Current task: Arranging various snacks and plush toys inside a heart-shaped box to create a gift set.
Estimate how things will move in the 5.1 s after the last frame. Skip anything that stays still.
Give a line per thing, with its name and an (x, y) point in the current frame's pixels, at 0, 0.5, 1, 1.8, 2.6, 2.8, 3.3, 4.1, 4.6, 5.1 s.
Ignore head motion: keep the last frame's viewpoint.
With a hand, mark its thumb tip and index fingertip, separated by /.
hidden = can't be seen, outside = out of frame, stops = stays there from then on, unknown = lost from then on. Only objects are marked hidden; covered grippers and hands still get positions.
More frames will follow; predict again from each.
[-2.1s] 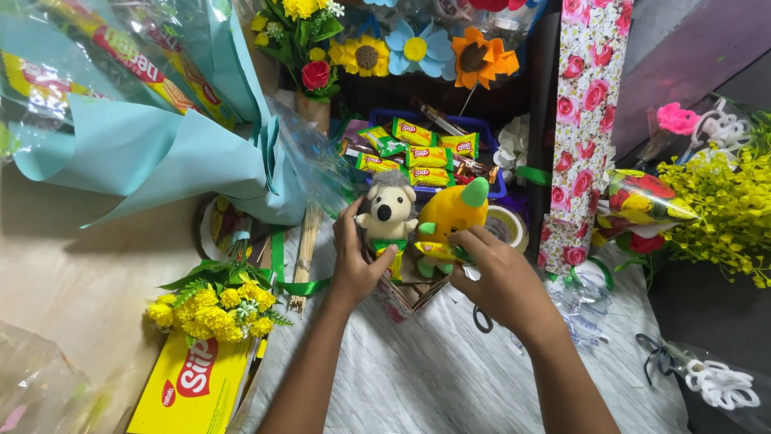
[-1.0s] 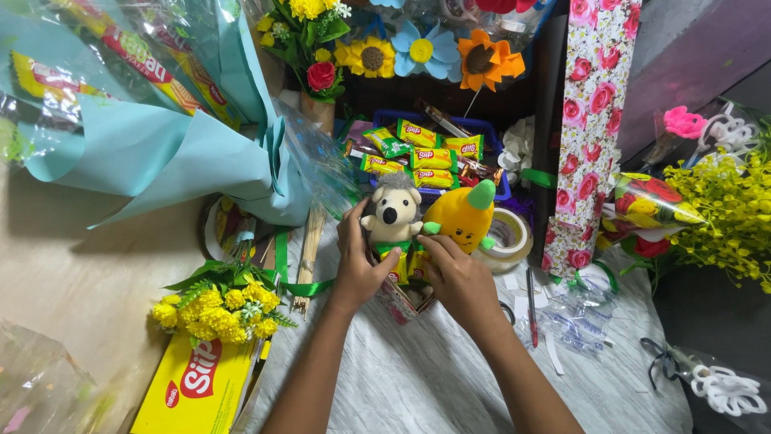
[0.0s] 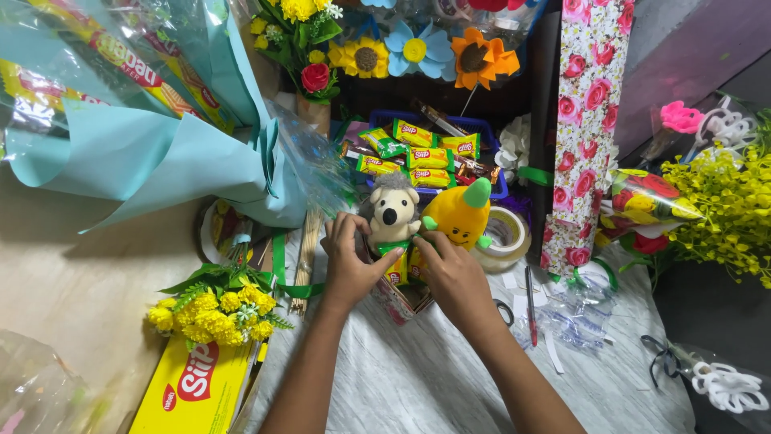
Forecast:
yellow and green Siip snack packet: (418, 262) (426, 264) (430, 265) (424, 263) (433, 266) stops
left hand: (401, 253)/(366, 237) (396, 254)/(384, 253) (381, 254)/(386, 257) (385, 256)/(391, 253) (387, 255)/(386, 251) (377, 252)/(376, 248) stops
right hand: (427, 269)/(417, 241) (434, 268)/(427, 251) (433, 266)/(423, 247) (417, 270)/(417, 243) (404, 261)/(399, 241) (422, 255)/(414, 238) (475, 180)/(476, 167) (420, 187)/(420, 155) (423, 188)/(418, 163) (435, 192)/(430, 170)

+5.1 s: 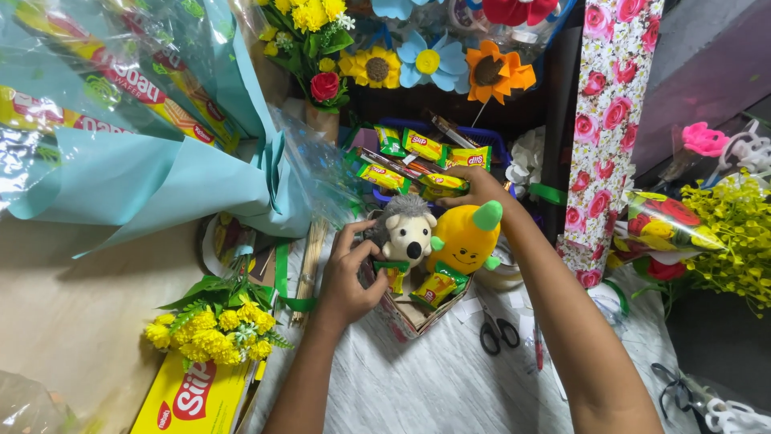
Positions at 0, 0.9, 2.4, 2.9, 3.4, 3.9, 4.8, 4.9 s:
yellow and green Siip snack packet: (445, 182) (554, 249) (451, 293) (438, 293) (415, 294) (412, 289) (415, 283) (413, 282)
yellow and green Siip snack packet: (438, 194) (523, 263) (469, 333) stops
left hand: (381, 273)/(378, 267) (359, 267)/(353, 241) (426, 293)/(423, 275) (386, 270)/(382, 253) (391, 270)/(393, 270) (390, 269)/(406, 269) (413, 274)/(407, 271) (413, 274)/(406, 271)
right hand: (441, 206)/(437, 184) (520, 254)/(531, 245) (468, 309)/(477, 286) (454, 297)/(460, 283) (425, 287)/(426, 283) (423, 280)/(422, 276) (453, 283)/(455, 266) (455, 283)/(459, 269)

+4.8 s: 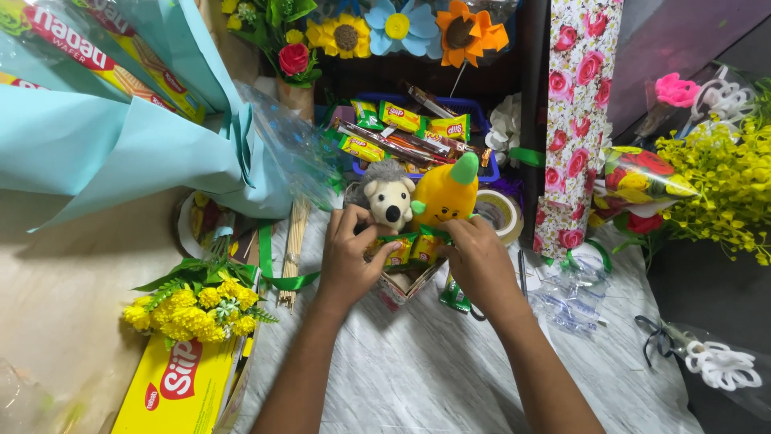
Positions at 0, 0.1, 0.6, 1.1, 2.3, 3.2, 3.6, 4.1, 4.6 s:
left hand: (398, 243)/(392, 241) (398, 243)/(391, 240) (400, 242)/(394, 237) (402, 242)/(393, 226) (392, 239)/(385, 229) (396, 244)/(384, 225) (398, 245)/(387, 225) (401, 242)/(385, 225) (362, 226)/(371, 224)
right hand: (439, 250)/(440, 233) (441, 251)/(443, 236) (437, 251)/(440, 233) (427, 252)/(433, 229) (405, 247)/(413, 221) (422, 253)/(429, 235) (424, 246)/(433, 237) (432, 245)/(440, 231) (445, 292)/(466, 262)

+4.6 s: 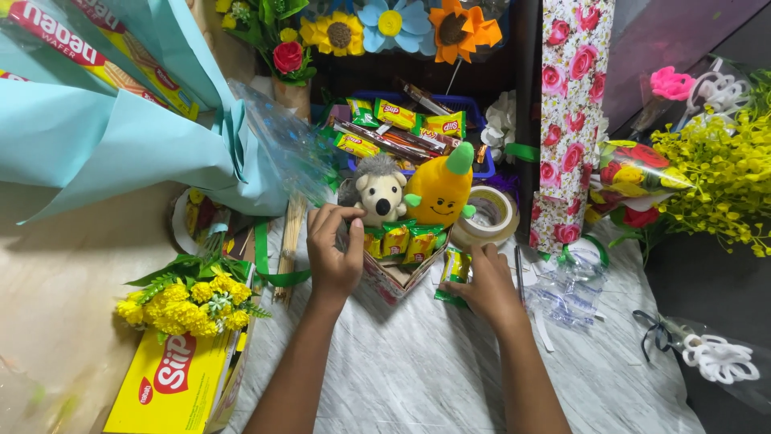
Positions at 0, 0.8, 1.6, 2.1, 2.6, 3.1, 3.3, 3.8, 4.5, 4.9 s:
yellow and green Siip snack packet: (454, 275) (463, 259) (431, 252) (429, 239) (408, 244) (402, 250) (400, 250) (397, 248) (384, 254) (384, 254)
left hand: (357, 220)/(366, 218) (448, 299)/(453, 259) (419, 265)/(431, 240) (401, 242)/(412, 228) (396, 236)/(402, 227) (394, 247)/(399, 243) (390, 244)/(394, 245) (381, 245)/(385, 248) (371, 234)/(363, 195) (373, 234)/(354, 180)
right hand: (442, 287)/(463, 257) (439, 268)/(452, 231) (459, 249)/(458, 243) (438, 254)/(460, 221) (422, 261)/(423, 248) (410, 267)/(409, 249) (408, 268)/(406, 250) (404, 271)/(404, 250) (463, 244)/(479, 224) (447, 245)/(459, 223)

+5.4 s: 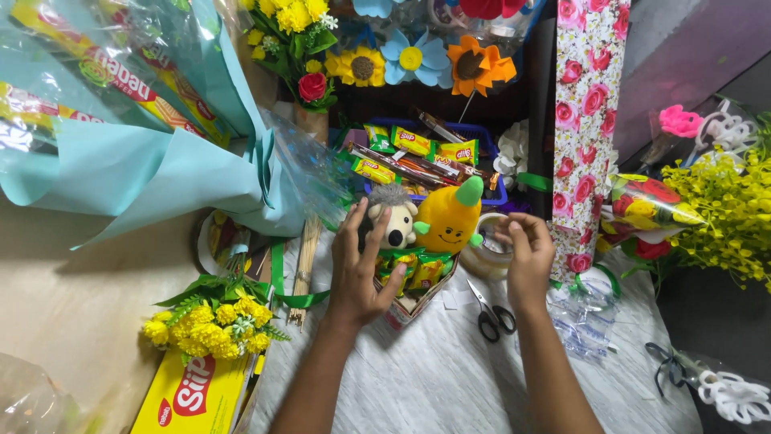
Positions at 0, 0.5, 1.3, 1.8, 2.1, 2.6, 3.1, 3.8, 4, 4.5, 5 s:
yellow and green Siip snack packet: (412, 142) (412, 142) (423, 137) (461, 129) (457, 147) (463, 133) (423, 100) (388, 191) (455, 159) (569, 236) (540, 263)
yellow and green Siip snack packet: (457, 152) (457, 152) (453, 149) (450, 147) (453, 154) (453, 141) (392, 114) (362, 202) (415, 162) (536, 216) (511, 247)
small orange wrapped candy: hidden hidden hidden hidden hidden hidden hidden (334, 232) (343, 222) (420, 149) hidden
left hand: (405, 267)/(389, 209) (408, 263)/(395, 210) (405, 260)/(394, 209) (407, 262)/(397, 211) (407, 261)/(396, 211) (403, 263)/(395, 211) (378, 252)/(356, 198) (342, 236)/(361, 228) (353, 224)/(363, 207) (429, 157)/(413, 123) (448, 189)/(460, 159)
right hand: (514, 225)/(509, 216) (416, 157)/(416, 123) (424, 157)/(430, 133) (452, 148)/(461, 140) (464, 160)/(455, 138) (464, 160)/(462, 143) (412, 142)/(406, 118) (379, 225)/(365, 202) (424, 199)/(415, 169) (520, 231)/(540, 218) (500, 262)/(515, 248)

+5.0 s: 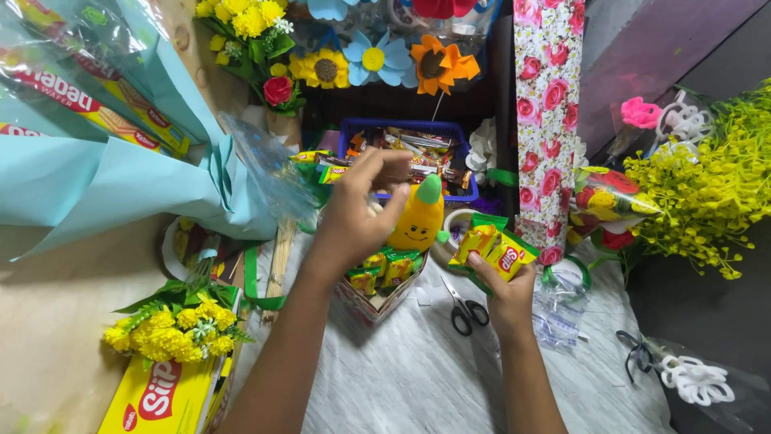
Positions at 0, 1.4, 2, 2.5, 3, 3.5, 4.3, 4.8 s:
yellow and green Siip snack packet: (508, 257) (467, 264) (494, 240) (485, 245) (489, 252) (418, 266) (388, 273) (384, 276)
yellow and green Siip snack packet: (477, 242) (379, 268) (458, 309) (440, 303) (433, 296) (433, 296) (433, 296) hidden
left hand: (405, 187)/(415, 158) (364, 272)/(354, 240) (455, 321)/(462, 303) (454, 330)/(468, 307) (401, 316)/(406, 277) (373, 279)/(383, 263) (366, 273)/(376, 267) (364, 270)/(375, 268)
right hand: (470, 257)/(485, 242) (453, 273)/(466, 247) (490, 254)/(510, 246) (486, 257)/(505, 242) (498, 257)/(520, 240) (428, 277)/(447, 256) (411, 279)/(398, 265) (396, 278)/(395, 274)

